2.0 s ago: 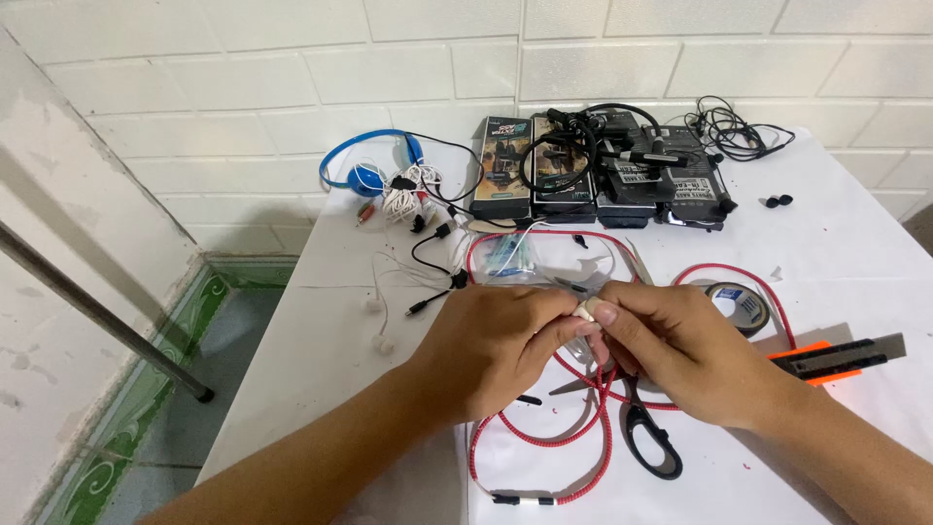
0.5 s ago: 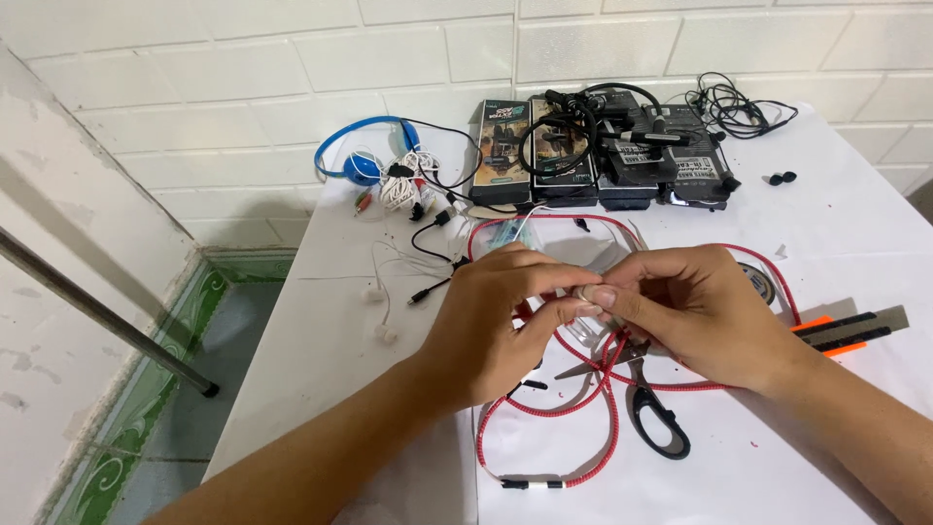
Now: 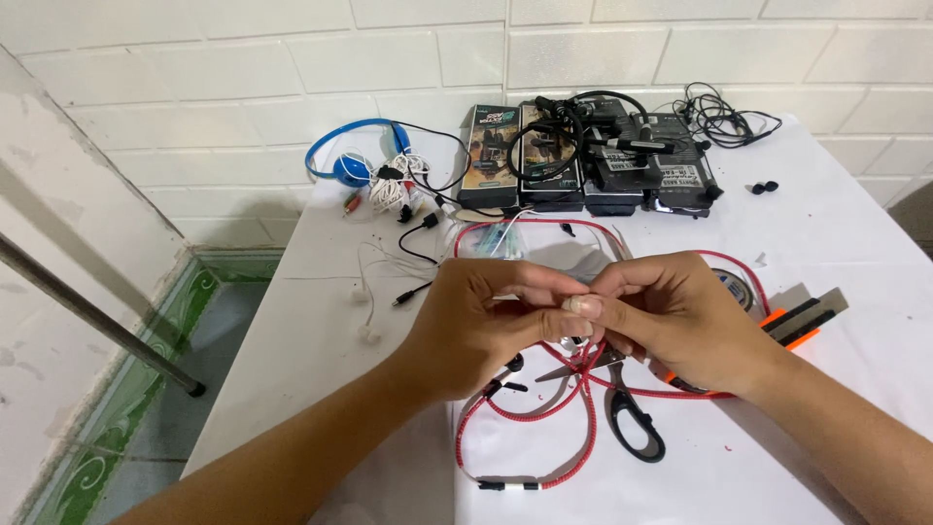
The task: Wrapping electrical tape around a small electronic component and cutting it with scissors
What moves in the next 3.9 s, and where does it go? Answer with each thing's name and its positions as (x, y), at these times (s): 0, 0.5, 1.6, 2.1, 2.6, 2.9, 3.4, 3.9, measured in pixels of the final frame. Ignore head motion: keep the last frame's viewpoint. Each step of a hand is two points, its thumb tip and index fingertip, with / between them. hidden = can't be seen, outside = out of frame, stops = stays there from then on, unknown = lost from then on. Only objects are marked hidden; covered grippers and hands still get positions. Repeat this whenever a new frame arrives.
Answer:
small white earbud housing: (574, 303) (558, 299) (559, 292) (557, 301) (552, 292) (542, 278) (534, 268) (529, 269)
left hand: (586, 325)/(590, 298) (569, 316)/(560, 294) (552, 292)/(563, 280) (560, 315)/(557, 297) (551, 302)/(552, 285) (547, 290)/(556, 268) (536, 277)/(546, 262) (533, 281)/(546, 258)
right hand: (578, 301)/(587, 333) (580, 322)/(577, 334) (582, 295)/(580, 310) (588, 299)/(577, 297) (581, 298)/(569, 285) (579, 306)/(554, 280) (557, 336)/(539, 276) (677, 241)/(699, 248)

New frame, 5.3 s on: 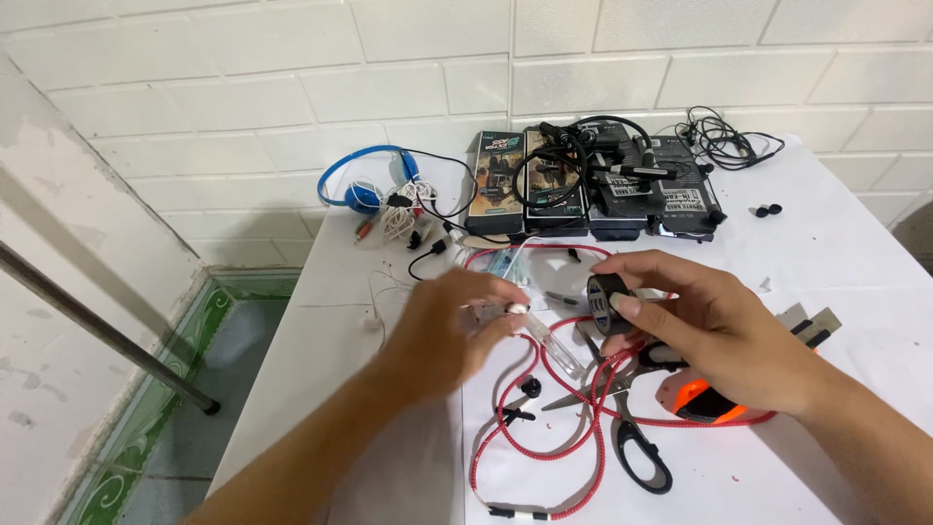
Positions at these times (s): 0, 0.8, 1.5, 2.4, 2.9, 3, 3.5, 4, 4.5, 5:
black electrical tape roll: (608, 303) (581, 342) (583, 327) (572, 319) (589, 317) (590, 318) (594, 319) (588, 328) stops
left hand: (526, 323)/(527, 304) (603, 380)/(592, 310) (585, 380)/(565, 281) (581, 353)/(570, 308) (578, 346)/(565, 294) (576, 353)/(570, 295) (570, 343)/(574, 284) (577, 356)/(573, 291) (570, 347)/(572, 291) (561, 331)/(567, 295)
right hand: (625, 304)/(591, 276) (599, 315)/(600, 335) (600, 359)/(561, 291) (607, 322)/(566, 285) (606, 356)/(572, 275) (606, 361)/(569, 276) (597, 342)/(559, 298) (588, 349)/(581, 378) (590, 353)/(589, 382) (588, 348)/(588, 386)

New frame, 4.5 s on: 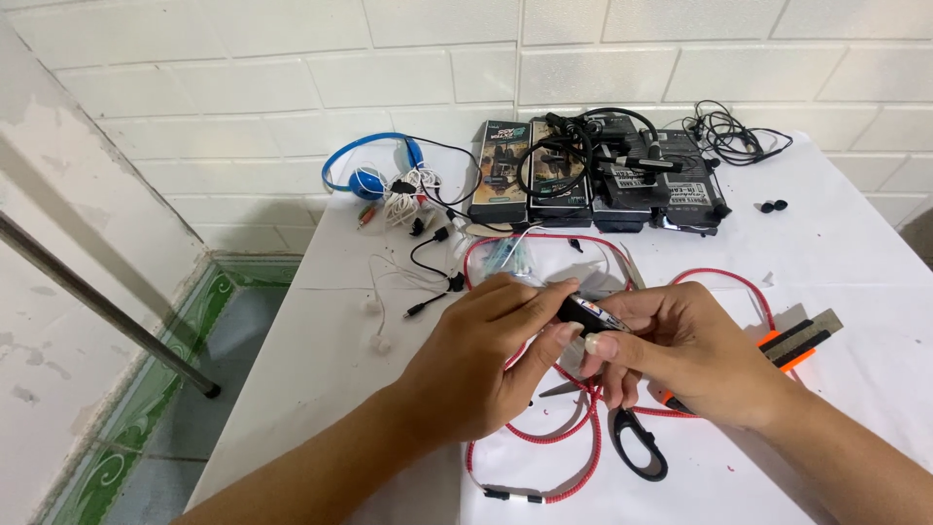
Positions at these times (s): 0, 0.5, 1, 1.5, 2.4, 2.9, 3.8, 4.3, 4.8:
black electrical tape roll: (590, 316) (587, 321) (601, 324) (598, 331) stops
left hand: (571, 335)/(575, 279) (563, 318)/(570, 283) (594, 346)/(595, 310) (603, 367)/(586, 321) (599, 372)/(577, 333) (597, 363)/(594, 316) (585, 330)/(581, 328) (589, 335)/(582, 325) (587, 344)/(579, 323)
right hand: (591, 342)/(588, 372) (589, 338)/(588, 376) (610, 289)/(599, 396) (610, 292)/(601, 399) (608, 294)/(612, 405) (608, 297)/(613, 401) (613, 321)/(588, 386) (622, 318)/(582, 385) (623, 319)/(579, 385)

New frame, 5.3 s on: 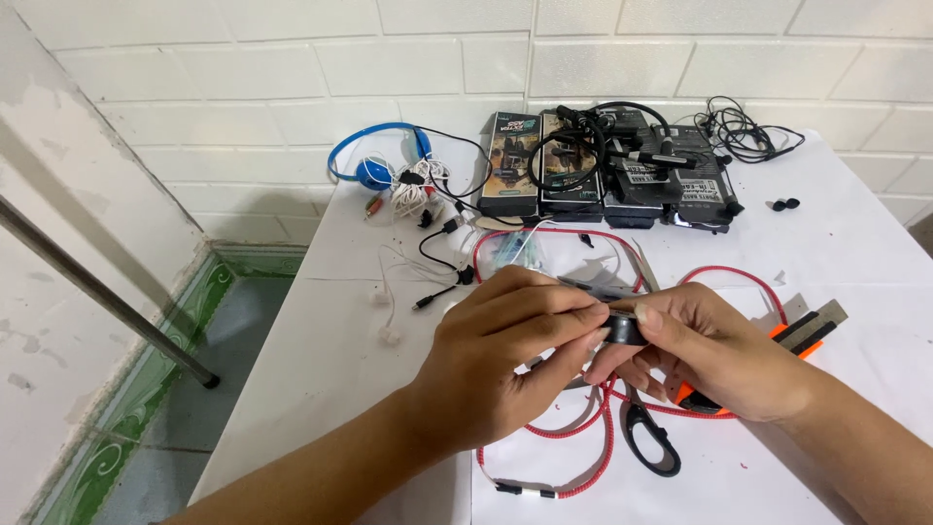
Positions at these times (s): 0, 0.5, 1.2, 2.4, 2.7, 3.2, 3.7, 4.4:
black electrical tape roll: (622, 328) (620, 326) (617, 324) (618, 328) (626, 334) (629, 347) stops
left hand: (603, 333)/(600, 319) (605, 335)/(601, 320) (615, 346)/(599, 325) (591, 329)/(590, 324) (622, 376)/(629, 323) (653, 417)/(649, 368) (650, 394)/(646, 380) (637, 393)/(635, 391)
right hand: (640, 313)/(590, 378) (642, 315)/(585, 374) (635, 308)/(603, 373) (636, 310)/(588, 376) (641, 290)/(604, 374) (606, 301)/(643, 410) (605, 305)/(646, 403) (605, 309)/(641, 413)

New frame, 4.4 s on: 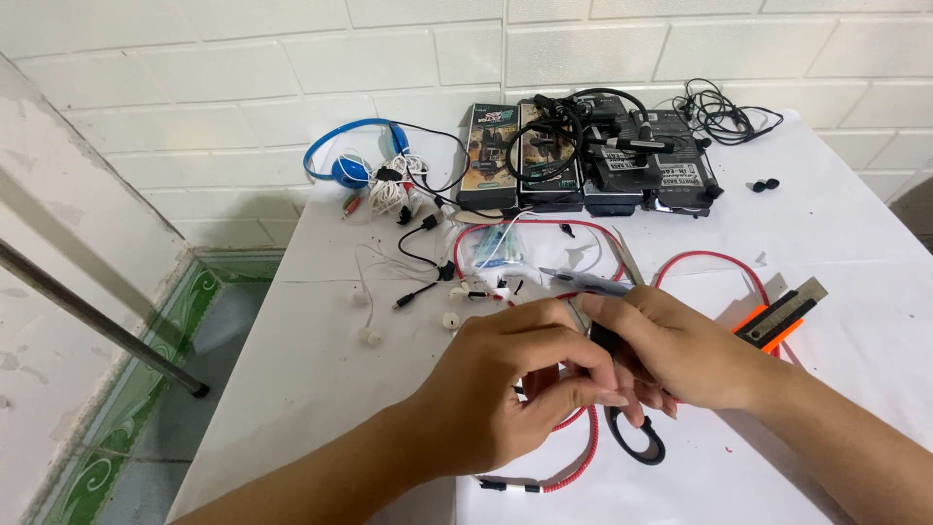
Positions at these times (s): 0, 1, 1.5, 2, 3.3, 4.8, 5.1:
black electrical tape roll: (604, 341) (602, 349) (603, 340) (602, 342) (595, 339) (581, 369) (586, 374)
left hand: (612, 383)/(610, 382) (610, 372)/(607, 362) (611, 388)/(615, 387) (605, 368)/(610, 346) (604, 369)/(606, 343) (582, 344)/(578, 348) (588, 349)/(577, 351)
right hand: (583, 299)/(622, 402) (582, 295)/(623, 391) (579, 298)/(629, 407) (586, 287)/(625, 386) (581, 279)/(625, 379) (583, 320)/(630, 386) (581, 325)/(626, 393)

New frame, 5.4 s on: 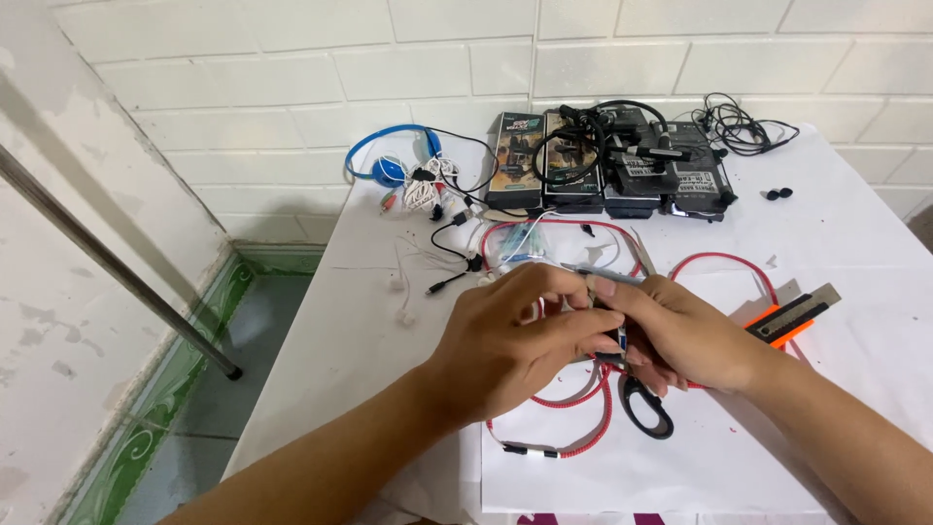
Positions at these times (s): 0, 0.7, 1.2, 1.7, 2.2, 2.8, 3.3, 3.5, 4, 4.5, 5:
black electrical tape roll: (611, 337) (610, 340) (613, 340) (609, 339) (613, 342) (606, 345) (607, 357) (612, 352) (614, 334) (603, 348) (604, 351)
left hand: (618, 339)/(616, 317) (609, 334)/(603, 318) (611, 333)/(606, 320) (604, 330)/(597, 327) (608, 332)/(612, 321) (595, 313)/(601, 325) (608, 323)/(605, 328) (617, 325)/(598, 322) (611, 334)/(606, 329) (598, 319)/(589, 326) (597, 315)/(588, 326)
right hand: (596, 281)/(645, 368) (589, 288)/(654, 369) (594, 283)/(645, 358) (588, 287)/(660, 363) (588, 284)/(651, 361) (596, 298)/(646, 362) (585, 303)/(643, 370) (590, 291)/(647, 364) (588, 280)/(648, 358) (583, 296)/(638, 366) (592, 307)/(638, 365)

